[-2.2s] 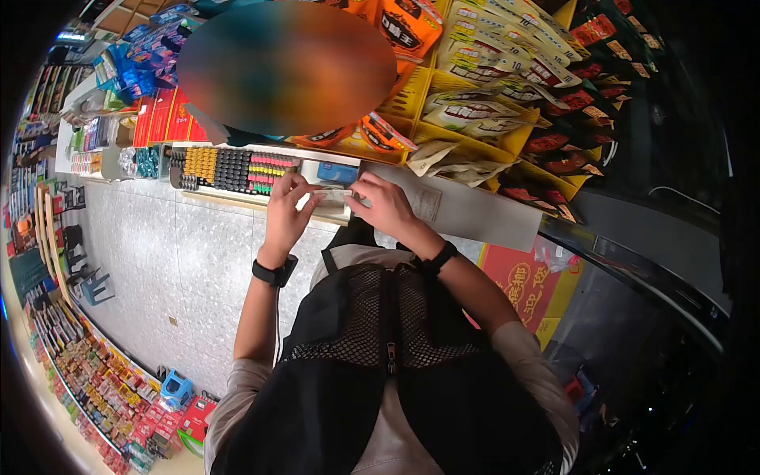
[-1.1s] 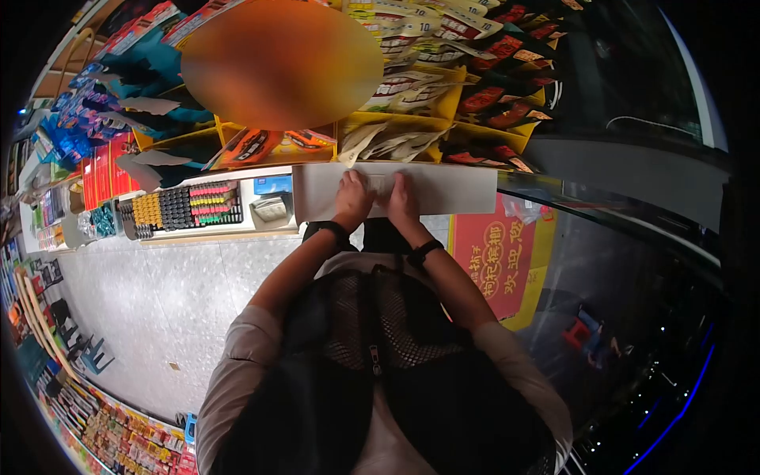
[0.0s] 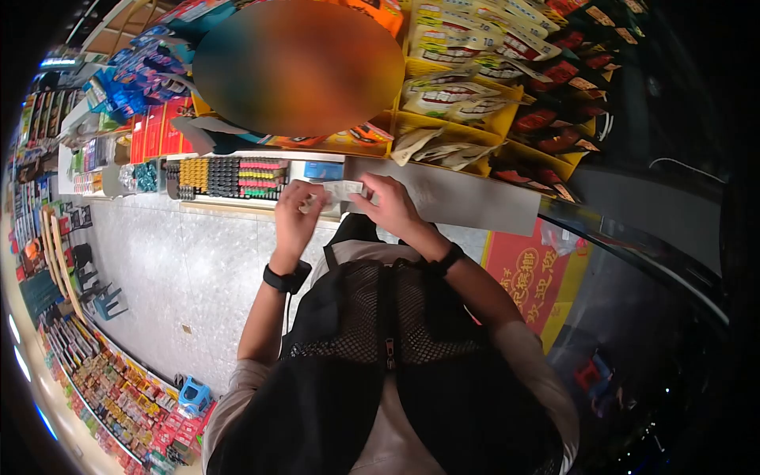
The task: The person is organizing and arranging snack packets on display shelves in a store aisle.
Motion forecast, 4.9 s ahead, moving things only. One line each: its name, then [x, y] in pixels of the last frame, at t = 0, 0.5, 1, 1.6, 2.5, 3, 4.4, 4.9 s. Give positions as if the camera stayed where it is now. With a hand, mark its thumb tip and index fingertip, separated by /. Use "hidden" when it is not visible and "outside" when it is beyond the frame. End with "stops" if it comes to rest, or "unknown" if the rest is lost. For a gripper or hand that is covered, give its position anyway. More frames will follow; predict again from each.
white wrapped bandage strip: [342, 189] [313, 190] [314, 185] hidden hidden hidden hidden hidden
white wrapped bandage strip: hidden hidden hidden hidden [423, 188] [331, 190] hidden hidden
white and teal wrapped bandage strip: hidden hidden hidden hidden hidden hidden [410, 189] [393, 180]
left hand: [327, 195]/[320, 193] [299, 197]/[293, 192] [300, 200]/[294, 178] [322, 212]/[310, 183] [415, 197]/[405, 186] [308, 195]/[308, 191] [409, 196]/[406, 193] [392, 186]/[401, 181]
right hand: [354, 197]/[360, 188] [328, 198]/[334, 192] [327, 201]/[326, 181] [328, 217]/[327, 187] [420, 198]/[429, 197] [333, 199]/[336, 189] [408, 199]/[417, 195] [394, 199]/[406, 187]

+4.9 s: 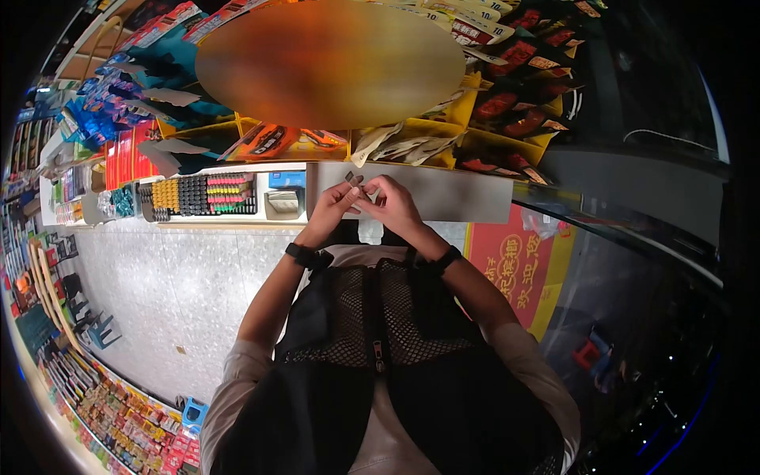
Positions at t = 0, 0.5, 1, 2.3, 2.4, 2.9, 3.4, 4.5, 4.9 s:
white and teal wrapped bandage strip: [355, 182] [363, 185] [353, 192] [355, 197] [353, 198] [353, 196] [357, 194] [338, 186] [306, 195]
left hand: [354, 189]/[364, 182] [345, 190]/[356, 182] [342, 185]/[346, 189] [345, 189]/[348, 193] [345, 190]/[349, 193] [345, 189]/[349, 191] [350, 193]/[350, 186] [346, 200]/[338, 181] [300, 202]/[314, 196]
right hand: [357, 201]/[368, 188] [356, 190]/[361, 176] [361, 186]/[356, 188] [362, 189]/[358, 186] [362, 189]/[362, 182] [360, 192]/[359, 188] [363, 189]/[359, 185] [342, 189]/[343, 179] [317, 197]/[317, 187]

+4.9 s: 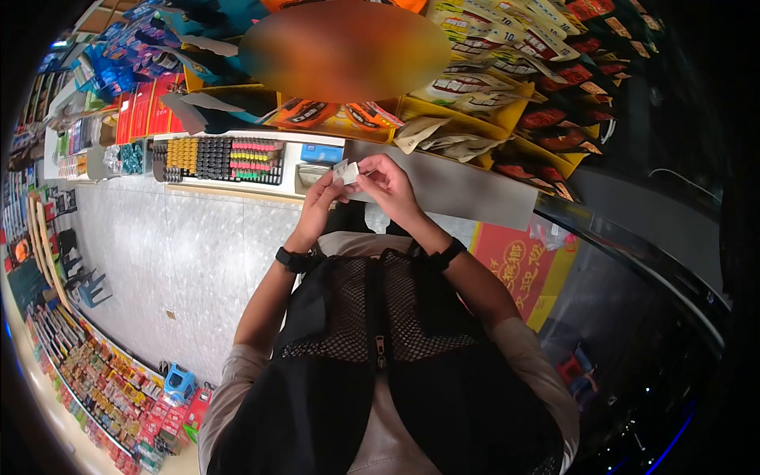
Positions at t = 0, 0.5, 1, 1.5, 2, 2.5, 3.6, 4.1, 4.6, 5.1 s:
small blue and white bandage box: [311, 178] [311, 178] [311, 178] [311, 178] [311, 178] [311, 178] [310, 187] [301, 191] [303, 200] [303, 201]
white and teal wrapped bandage strip: [346, 173] [314, 175] [315, 177] [311, 174] hidden hidden hidden hidden hidden hidden
left hand: [337, 180]/[351, 175] [313, 188]/[322, 183] [276, 179]/[279, 176] [305, 187]/[305, 171] [309, 186]/[306, 169] [309, 193]/[306, 174] [310, 203]/[290, 181] [298, 208]/[296, 189] [314, 229]/[286, 180] [301, 226]/[285, 183]
right hand: [358, 178]/[359, 167] [319, 182]/[319, 164] [316, 182]/[319, 176] [326, 183]/[327, 174] [319, 187]/[321, 179] [321, 194]/[328, 185] [328, 203]/[321, 167] [308, 213]/[301, 185] [318, 191]/[312, 196] [306, 208]/[313, 198]

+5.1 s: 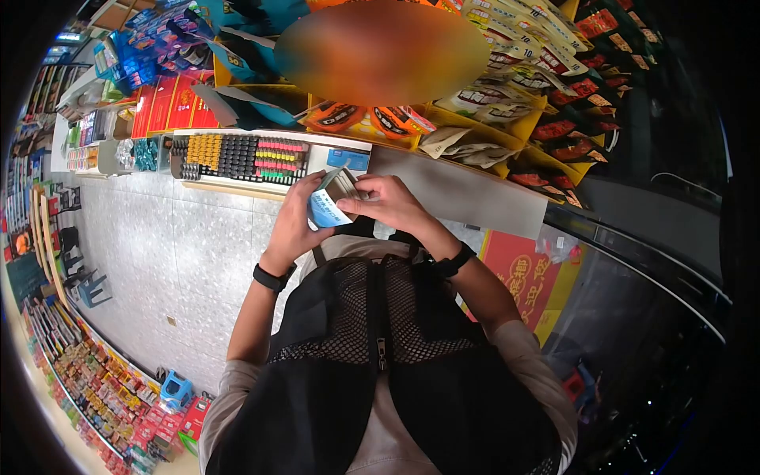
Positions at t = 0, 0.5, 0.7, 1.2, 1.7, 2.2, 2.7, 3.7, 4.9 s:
small blue and white bandage box: [334, 199] [337, 200] [333, 199] [335, 183] [340, 182] [354, 183] stops
cream snack packet: hidden hidden hidden hidden [446, 138] [446, 138] [459, 130] [451, 140] [515, 144]
bunch of cream snack packets: hidden hidden hidden hidden [478, 154] [478, 154] [487, 166] [470, 153] [542, 166]
left hand: [329, 225]/[320, 178] [338, 223]/[328, 178] [342, 215]/[324, 178] [355, 200]/[316, 178] [345, 204]/[339, 170] [351, 194]/[350, 172] [476, 156]/[471, 143] [474, 178]/[482, 169] [532, 148]/[535, 142]
right hand: [340, 205]/[343, 197] [346, 198]/[354, 189] [344, 194]/[348, 186] [402, 201]/[406, 190] [480, 203]/[481, 195] [521, 190]/[526, 178] [513, 170]/[512, 164] [485, 144]/[481, 139] [521, 150]/[527, 135]

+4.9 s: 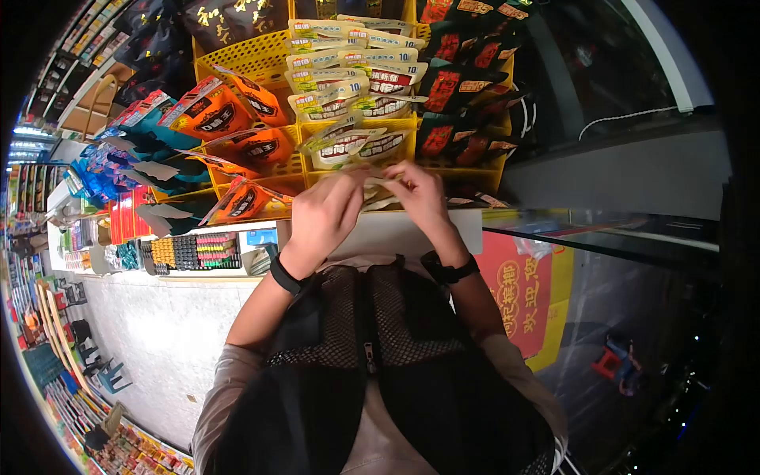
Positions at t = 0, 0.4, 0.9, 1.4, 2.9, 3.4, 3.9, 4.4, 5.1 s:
bunch of cream snack packets: [375, 201] [359, 198] [341, 190] [336, 194] stops
orange snack packet: [237, 203] [237, 203] [237, 203] [242, 197] [271, 199] stops
orange snack packet: [262, 148] [262, 148] [262, 148] [262, 148] [262, 148] [262, 148] [260, 141] [227, 144] [217, 158]
orange snack packet: [221, 164] [221, 164] [221, 164] [221, 164] [221, 164] [221, 164] [221, 164] [217, 164] [249, 145]
left hand: [357, 189]/[358, 182] [337, 204]/[333, 191] [325, 198]/[324, 181] [236, 203]/[230, 189] [253, 214]/[253, 198] [239, 202]/[235, 189] [225, 131]/[225, 125] [193, 144]/[197, 137] [183, 157]/[187, 152]
right hand: [383, 184]/[386, 166] [416, 182]/[417, 179] [406, 179]/[414, 161] [372, 202]/[373, 190] [342, 216]/[343, 201] [360, 218]/[361, 204] [373, 215]/[374, 202] [220, 173]/[220, 161] [281, 133]/[268, 114]

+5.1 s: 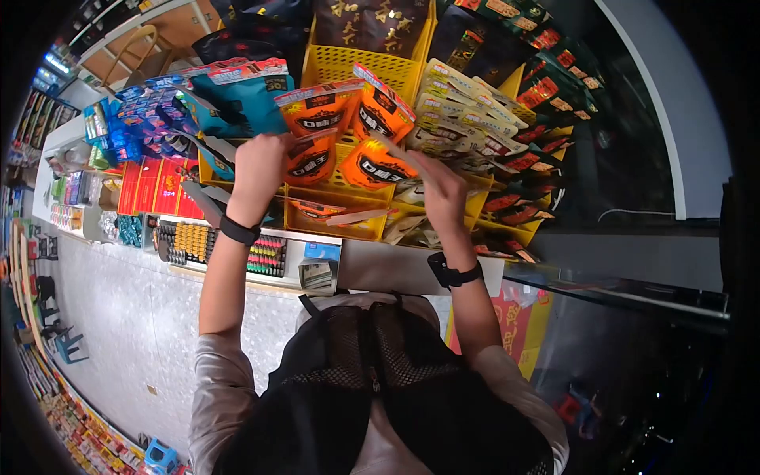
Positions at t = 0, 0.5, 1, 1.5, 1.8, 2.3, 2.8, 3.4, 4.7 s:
orange snack packet: [378, 165] [360, 173] stops
orange snack packet: [318, 114] [318, 114] [325, 121] [339, 116] [351, 123] [370, 131] [357, 115] [396, 117] [401, 108]
orange snack packet: [381, 110] [381, 110] [379, 117] [366, 102] [371, 105] [391, 100] [340, 87] [328, 95] [317, 99]
left hand: [284, 146]/[289, 143] [284, 169]/[278, 152] [301, 110]/[305, 105] [346, 111]/[332, 94] [323, 96]/[323, 75] [391, 86]/[393, 85] [306, 81]/[310, 76] [279, 82]/[278, 78] [312, 141]/[304, 122]
right hand: [422, 168]/[421, 148] [386, 170]/[404, 143] [405, 108]/[398, 102] [368, 82]/[371, 72] [372, 98]/[379, 75] [330, 123]/[332, 120] [382, 107]/[398, 86] [445, 104]/[449, 103] [376, 158]/[388, 138]

